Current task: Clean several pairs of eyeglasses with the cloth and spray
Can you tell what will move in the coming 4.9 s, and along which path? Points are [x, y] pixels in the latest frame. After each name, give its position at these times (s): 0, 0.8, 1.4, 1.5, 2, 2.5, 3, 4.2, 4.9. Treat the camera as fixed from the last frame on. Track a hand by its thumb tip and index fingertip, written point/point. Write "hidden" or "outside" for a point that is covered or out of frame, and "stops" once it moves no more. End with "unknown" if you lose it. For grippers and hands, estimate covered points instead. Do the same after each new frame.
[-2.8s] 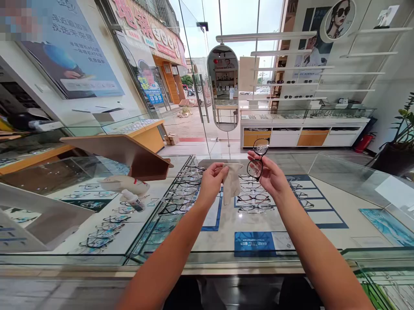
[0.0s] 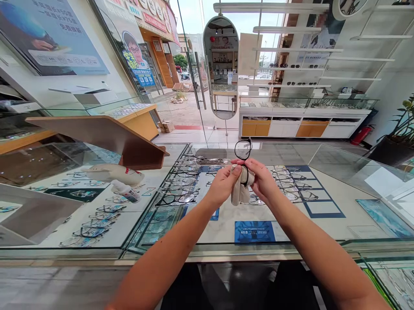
black-framed eyeglasses: [244, 161] [247, 160] [242, 162] [243, 162] [241, 166] [241, 171] [240, 171] [235, 174] [243, 165]
beige cleaning cloth: [240, 186] [246, 186] [236, 187] [236, 189] [229, 172] [229, 174] [231, 174] [228, 181] [234, 173]
left hand: [244, 165]/[245, 174] [252, 178]/[251, 172] [242, 165]/[242, 171] [241, 164]/[242, 173] [223, 151]/[230, 156] [229, 155]/[233, 163] [233, 161]/[231, 160] [232, 157]/[228, 163] [225, 154]/[227, 155]
right hand: [245, 161]/[239, 164] [249, 158]/[242, 162] [242, 162]/[233, 163] [243, 161]/[234, 163] [243, 163]/[238, 166] [240, 168]/[237, 174] [240, 167]/[237, 175] [233, 171]/[233, 180] [245, 161]/[242, 168]

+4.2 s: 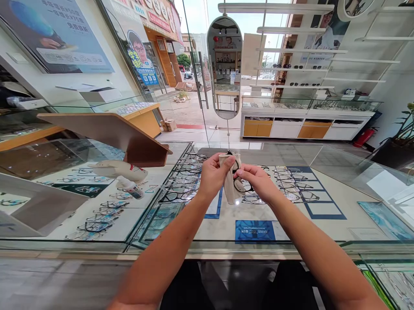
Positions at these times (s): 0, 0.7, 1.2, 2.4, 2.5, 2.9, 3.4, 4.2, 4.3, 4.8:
black-framed eyeglasses: [238, 172] [246, 164] [250, 158] [246, 161] [245, 161] [244, 162] [244, 162] [244, 161] [244, 162] [247, 160]
beige cleaning cloth: [231, 179] [237, 172] [236, 179] [238, 181] [238, 181] [237, 179] [237, 180] [236, 179] [238, 180] [241, 179]
left hand: [236, 156]/[231, 161] [229, 153]/[230, 154] [240, 160]/[235, 161] [239, 163]/[239, 164] [239, 163]/[239, 164] [239, 161]/[236, 163] [242, 163]/[233, 161] [242, 164]/[237, 164] [242, 164]/[237, 164] [242, 167]/[240, 170]
right hand: [236, 170]/[235, 179] [248, 160]/[245, 167] [254, 156]/[248, 160] [248, 159]/[243, 162] [247, 160]/[242, 163] [246, 162]/[240, 165] [246, 162]/[240, 164] [245, 163]/[241, 166] [244, 163]/[240, 166] [248, 160]/[244, 161]

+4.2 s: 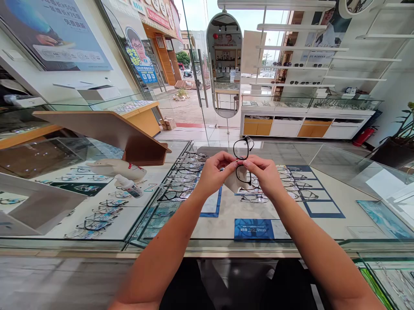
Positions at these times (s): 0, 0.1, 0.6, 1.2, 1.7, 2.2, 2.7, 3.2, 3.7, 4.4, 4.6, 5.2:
black-framed eyeglasses: [243, 160] [243, 160] [246, 158] [253, 154] [262, 149] [252, 156] [242, 164] [253, 155] [257, 152] [250, 155] [250, 155] [246, 157]
beige cleaning cloth: [235, 178] [236, 178] [240, 178] [242, 173] [243, 165] [242, 174] [234, 186] [234, 171] [244, 169] stops
left hand: [241, 163]/[235, 163] [241, 163]/[235, 163] [241, 166]/[238, 169] [242, 166]/[233, 169] [236, 160]/[226, 162] [238, 169]/[233, 162] [241, 171]/[232, 174] [234, 156]/[223, 162] [248, 172]/[247, 173] [251, 170]/[250, 166] [251, 172]/[250, 165] [253, 174]/[248, 165]
right hand: [243, 162]/[240, 165] [243, 162]/[239, 165] [247, 158]/[242, 160] [255, 153]/[250, 153] [264, 147]/[260, 148] [254, 155]/[248, 157] [245, 162]/[239, 165] [255, 152]/[249, 154] [255, 154]/[248, 155] [251, 157]/[246, 157] stops

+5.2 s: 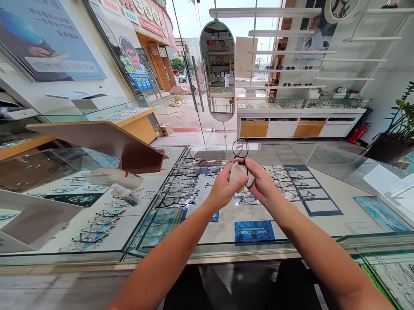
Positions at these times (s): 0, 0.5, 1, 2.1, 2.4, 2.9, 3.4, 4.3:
black-framed eyeglasses: [242, 159] [238, 163] [245, 161] [237, 170] [238, 173] stops
beige cleaning cloth: [239, 175] [238, 178] [244, 179] [228, 167] stops
left hand: [249, 176]/[245, 168] [237, 165]/[240, 168] [250, 181]/[248, 177] [221, 154]/[231, 160] [228, 158]/[235, 164] [236, 167]/[231, 167] [235, 168]/[234, 164] [236, 169]/[235, 163]
right hand: [245, 160]/[239, 161] [240, 163]/[233, 166] [247, 158]/[242, 163] [238, 167]/[234, 171] [237, 168]/[234, 175] stops

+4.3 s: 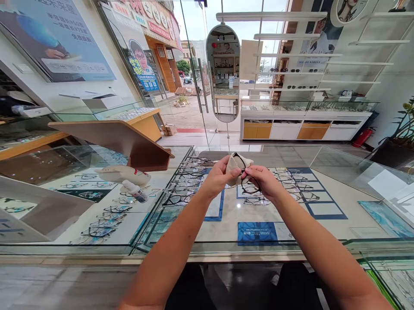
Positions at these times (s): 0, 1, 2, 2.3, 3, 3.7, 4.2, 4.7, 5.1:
black-framed eyeglasses: [244, 174] [252, 161] [241, 137] [239, 84] [237, 88] [241, 97] [239, 92] stops
beige cleaning cloth: [235, 167] [222, 175] [206, 150] [191, 118] [194, 114] [193, 113] [188, 112] stops
left hand: [243, 169]/[241, 163] [225, 155]/[218, 169] [237, 147]/[209, 124] [235, 98]/[180, 62] [233, 104]/[197, 77] [235, 113]/[197, 88] [228, 107]/[200, 78] [229, 107]/[202, 75] [231, 109]/[202, 73]
right hand: [244, 169]/[242, 177] [255, 158]/[251, 165] [267, 149]/[269, 132] [265, 115]/[296, 60] [263, 112]/[285, 75] [265, 116]/[280, 86] [263, 112]/[274, 83] [262, 113]/[276, 83] [261, 116]/[275, 85]

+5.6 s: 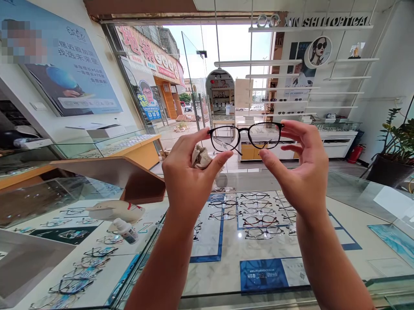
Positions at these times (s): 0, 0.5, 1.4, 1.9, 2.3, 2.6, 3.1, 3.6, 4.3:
beige cleaning cloth: [201, 157] [205, 158] [203, 159] [202, 157] [206, 157] [206, 157] [207, 159] [209, 157] [208, 162]
left hand: [233, 154]/[213, 132] [232, 154]/[217, 134] [237, 156]/[213, 135] [232, 153]/[211, 134] [234, 151]/[217, 135] [234, 150]/[216, 136] [237, 152]/[214, 134] [235, 148]/[215, 129] [234, 149]/[200, 127]
right hand: [263, 153]/[280, 124] [264, 154]/[283, 124] [259, 153]/[265, 138] [259, 153]/[271, 132] [261, 152]/[278, 123] [261, 152]/[279, 124] [259, 150]/[267, 131] [254, 156]/[272, 123] [277, 139]/[269, 123]

